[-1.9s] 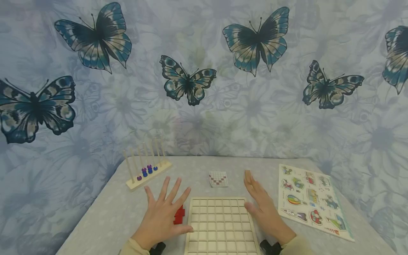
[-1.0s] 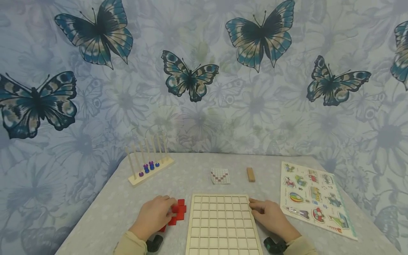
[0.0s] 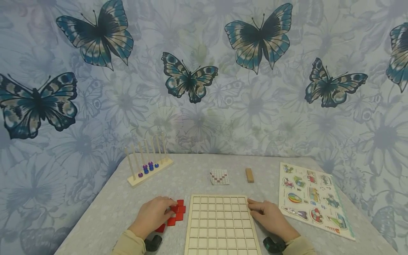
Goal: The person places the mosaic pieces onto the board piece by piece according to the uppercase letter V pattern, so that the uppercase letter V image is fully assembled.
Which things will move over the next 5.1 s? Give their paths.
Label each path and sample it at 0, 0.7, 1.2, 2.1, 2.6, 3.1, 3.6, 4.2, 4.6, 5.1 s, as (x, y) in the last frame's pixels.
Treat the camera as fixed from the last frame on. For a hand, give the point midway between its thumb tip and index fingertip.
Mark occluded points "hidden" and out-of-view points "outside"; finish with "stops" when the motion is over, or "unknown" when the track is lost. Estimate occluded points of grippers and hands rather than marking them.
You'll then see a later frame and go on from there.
red square mosaic tile: (175, 208) (175, 208) (178, 208) (204, 228) (214, 238) (221, 241) stops
left hand: (171, 212) (171, 210) (174, 210) (201, 230) (212, 241) (217, 245) (218, 246) (217, 246) (216, 244) (183, 217)

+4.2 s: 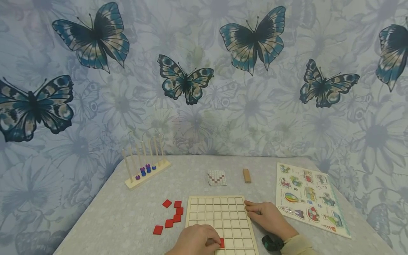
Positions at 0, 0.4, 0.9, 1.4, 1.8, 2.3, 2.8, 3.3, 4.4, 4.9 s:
red square mosaic tile: (177, 218) (177, 218) (177, 218) (177, 217) (178, 216) (180, 216) (184, 213) (196, 224) (205, 231) (208, 221)
left hand: (215, 247) (214, 245) (181, 219) (173, 219) (174, 218) (174, 218) (181, 216) (192, 225) (202, 233) (204, 222)

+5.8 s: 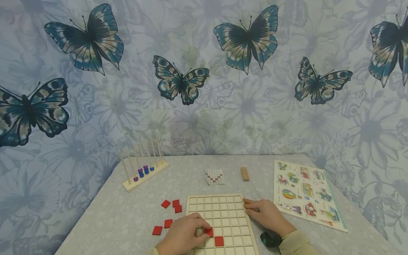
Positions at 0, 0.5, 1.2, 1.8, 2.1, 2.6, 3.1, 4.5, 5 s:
left hand: (206, 234) (206, 233) (206, 234) (206, 235) (205, 232) (183, 206) (172, 208) (173, 208) (170, 210)

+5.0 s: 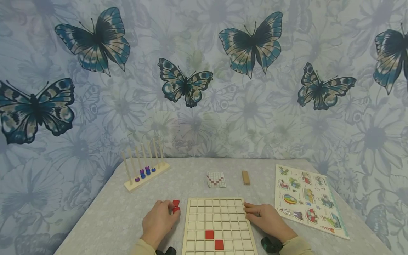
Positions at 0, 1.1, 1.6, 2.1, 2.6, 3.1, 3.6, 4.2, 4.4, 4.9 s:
red square mosaic tile: (176, 209) (191, 211) (199, 218) (201, 223) stops
left hand: (171, 211) (185, 209) (194, 214) (196, 220) (196, 221) (196, 224) (197, 225) (195, 217) (185, 207) (170, 203)

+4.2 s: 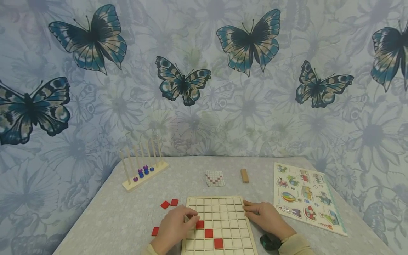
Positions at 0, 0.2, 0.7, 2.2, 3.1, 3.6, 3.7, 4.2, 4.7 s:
red square mosaic tile: (174, 203) (174, 202) (174, 202) (175, 203) (177, 204) (180, 203) (183, 204) (192, 213) (191, 215)
left hand: (194, 216) (184, 206) (168, 202) (169, 205) (170, 204) (174, 202) (177, 203) (186, 211) (186, 212)

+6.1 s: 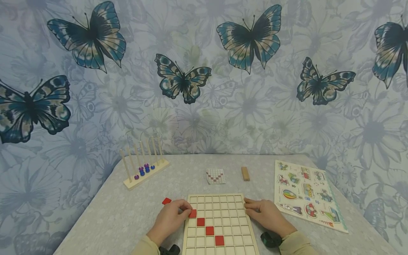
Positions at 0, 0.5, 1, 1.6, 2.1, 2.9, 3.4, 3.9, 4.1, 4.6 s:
left hand: (187, 211) (188, 211) (188, 212) (185, 205) (153, 185) (159, 201) stops

